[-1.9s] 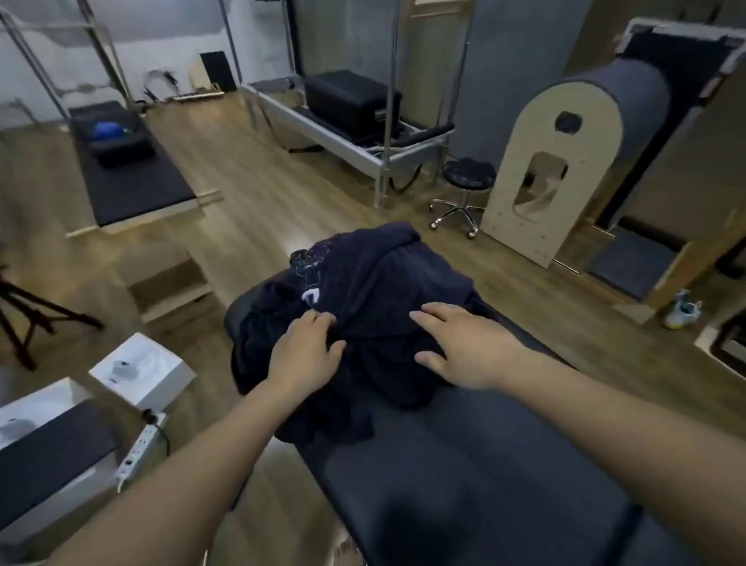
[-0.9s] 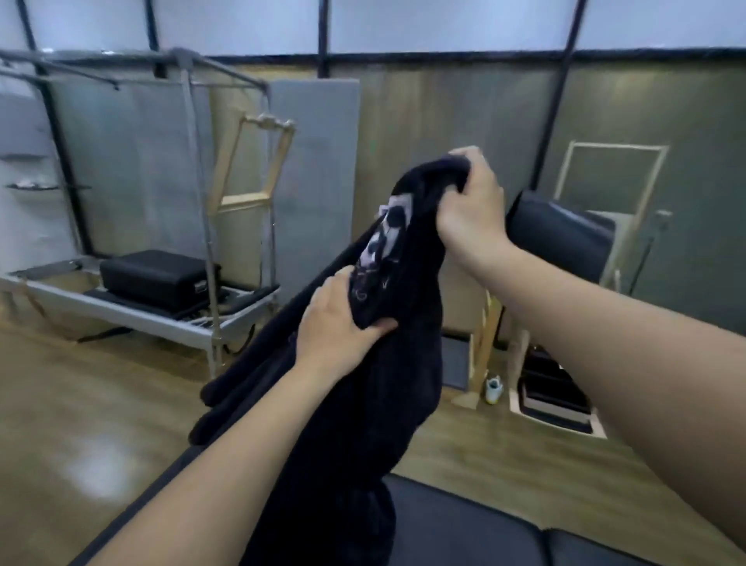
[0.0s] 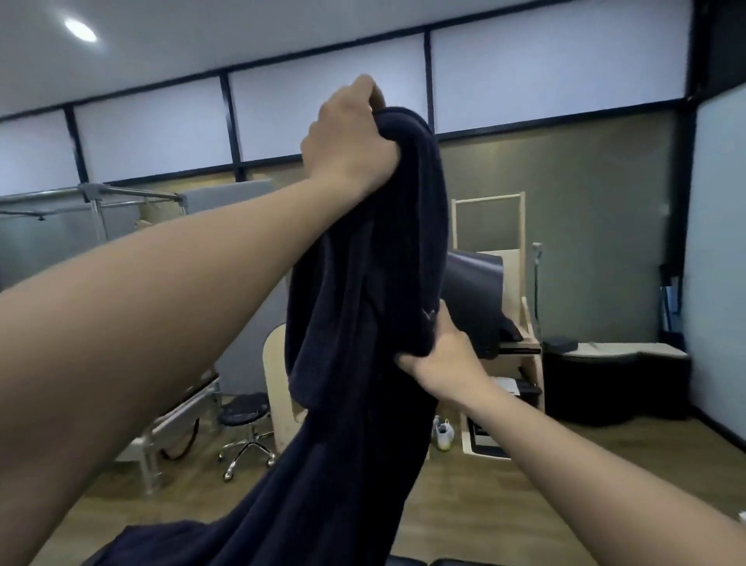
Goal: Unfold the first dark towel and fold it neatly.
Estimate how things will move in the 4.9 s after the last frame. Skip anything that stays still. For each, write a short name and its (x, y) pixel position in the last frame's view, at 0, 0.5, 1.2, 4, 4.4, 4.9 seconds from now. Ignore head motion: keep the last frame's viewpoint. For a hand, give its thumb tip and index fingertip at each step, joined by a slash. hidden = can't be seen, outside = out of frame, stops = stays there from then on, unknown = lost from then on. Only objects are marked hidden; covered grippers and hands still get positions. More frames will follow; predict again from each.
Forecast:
dark navy towel: (356, 373) (440, 427) (430, 457) outside outside outside
left hand: (378, 133)/(379, 106) (412, 286)/(433, 333) (412, 266)/(420, 274) (302, 530)/(300, 530) outside outside
right hand: (393, 357)/(408, 301) (533, 219)/(490, 241) (438, 319)/(433, 335) (489, 512)/(490, 507) outside outside

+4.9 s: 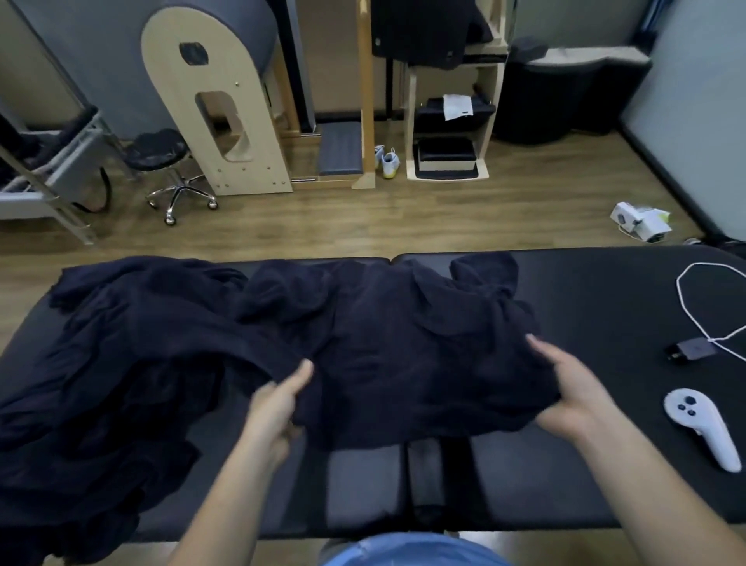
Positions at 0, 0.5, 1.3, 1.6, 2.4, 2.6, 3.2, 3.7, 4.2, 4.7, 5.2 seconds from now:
dark navy towel: (390, 350) (371, 341) (382, 346) (387, 350) (388, 375) (392, 376) (392, 375) (396, 373) (396, 370) (392, 373) (401, 376)
left hand: (309, 368)/(308, 373) (404, 376)/(404, 395) (395, 426)/(383, 370) (413, 380)/(426, 382) (372, 405)/(379, 408) (382, 387)/(392, 397) (375, 383)/(379, 385) (360, 376)/(376, 381) (405, 414)/(415, 401) (427, 445)/(427, 408) (373, 365)/(383, 364)
right hand: (518, 341)/(501, 345) (414, 402)/(398, 379) (511, 371)/(506, 351) (425, 378)/(418, 350) (513, 430)/(501, 416) (479, 383)/(451, 393) (497, 343)/(464, 348) (464, 362)/(457, 345) (417, 410)/(431, 404) (467, 370)/(433, 380) (513, 332)/(527, 306)

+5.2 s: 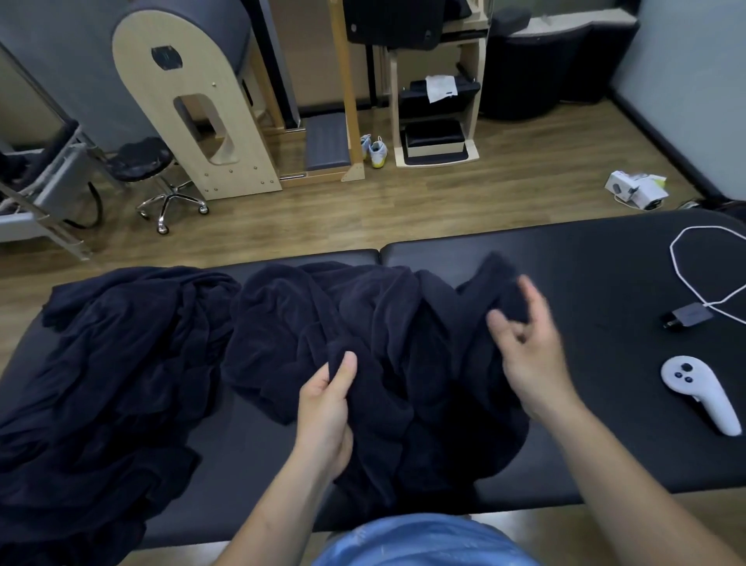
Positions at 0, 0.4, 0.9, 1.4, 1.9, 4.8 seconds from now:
left hand: (355, 359)/(366, 357) (384, 352)/(389, 375) (420, 398)/(414, 353) (395, 376)/(404, 365) (422, 315)/(427, 309) unknown
right hand: (495, 315)/(508, 287) (485, 322)/(461, 312) (418, 391)/(420, 363) (435, 350)/(439, 359) (430, 313)/(427, 301) unknown

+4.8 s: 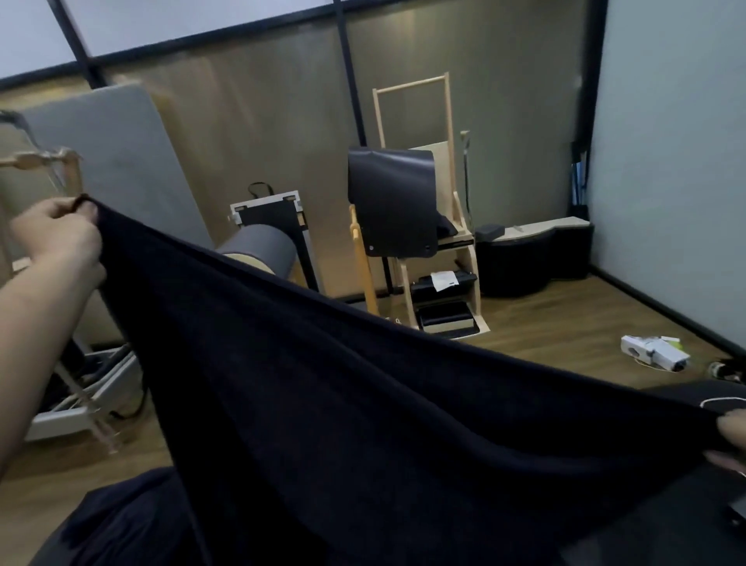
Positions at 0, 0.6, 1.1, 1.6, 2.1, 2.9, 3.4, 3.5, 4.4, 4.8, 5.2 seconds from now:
dark navy towel: hidden (341, 477) (362, 497) (356, 511) (377, 524) (378, 494) (349, 414) (339, 398) (367, 368) (344, 364) (328, 377)

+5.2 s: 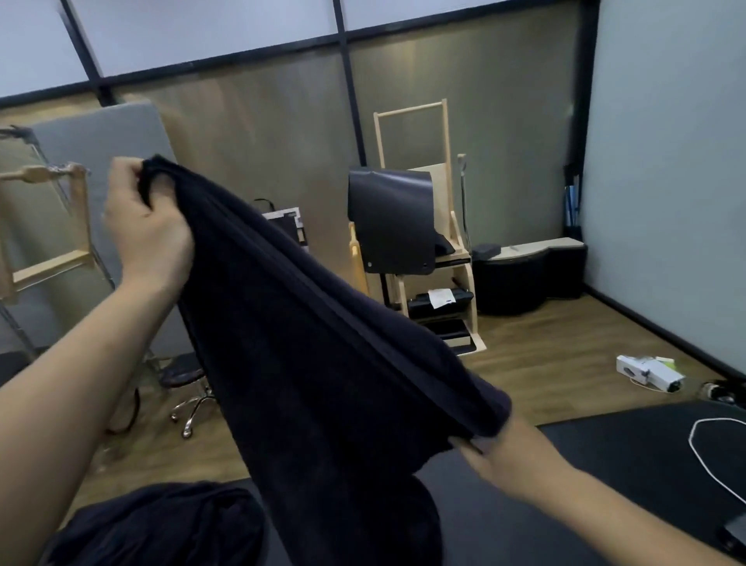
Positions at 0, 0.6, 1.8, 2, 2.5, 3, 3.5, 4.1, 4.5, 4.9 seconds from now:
dark navy towel: (332, 391) (331, 412) (350, 360) (349, 289) (369, 202) (374, 241) (342, 224) (347, 204) (340, 197) (380, 243)
left hand: (158, 171)/(164, 179) (194, 163)/(199, 166) (167, 173)/(173, 180) (81, 97)/(81, 94) outside (147, 89)/(127, 63) outside (5, 53)/(23, 39) (147, 112)/(146, 110) (161, 87)/(162, 77)
right hand: (444, 433)/(441, 392) (488, 418)/(503, 452) (523, 249)/(516, 239) (516, 82)/(503, 92) outside outside outside outside (437, 47)/(441, 47) outside

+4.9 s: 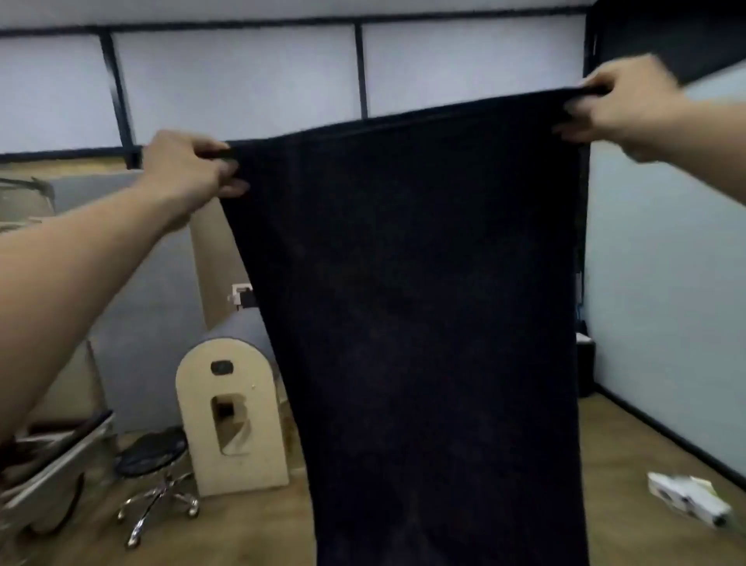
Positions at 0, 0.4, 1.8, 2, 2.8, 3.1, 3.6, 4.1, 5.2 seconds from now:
dark navy towel: (425, 350) (413, 363) outside outside outside outside outside outside outside
left hand: (230, 172)/(234, 161) (201, 331)/(210, 325) unknown
right hand: (564, 110)/(562, 113) (625, 283)/(617, 286) unknown

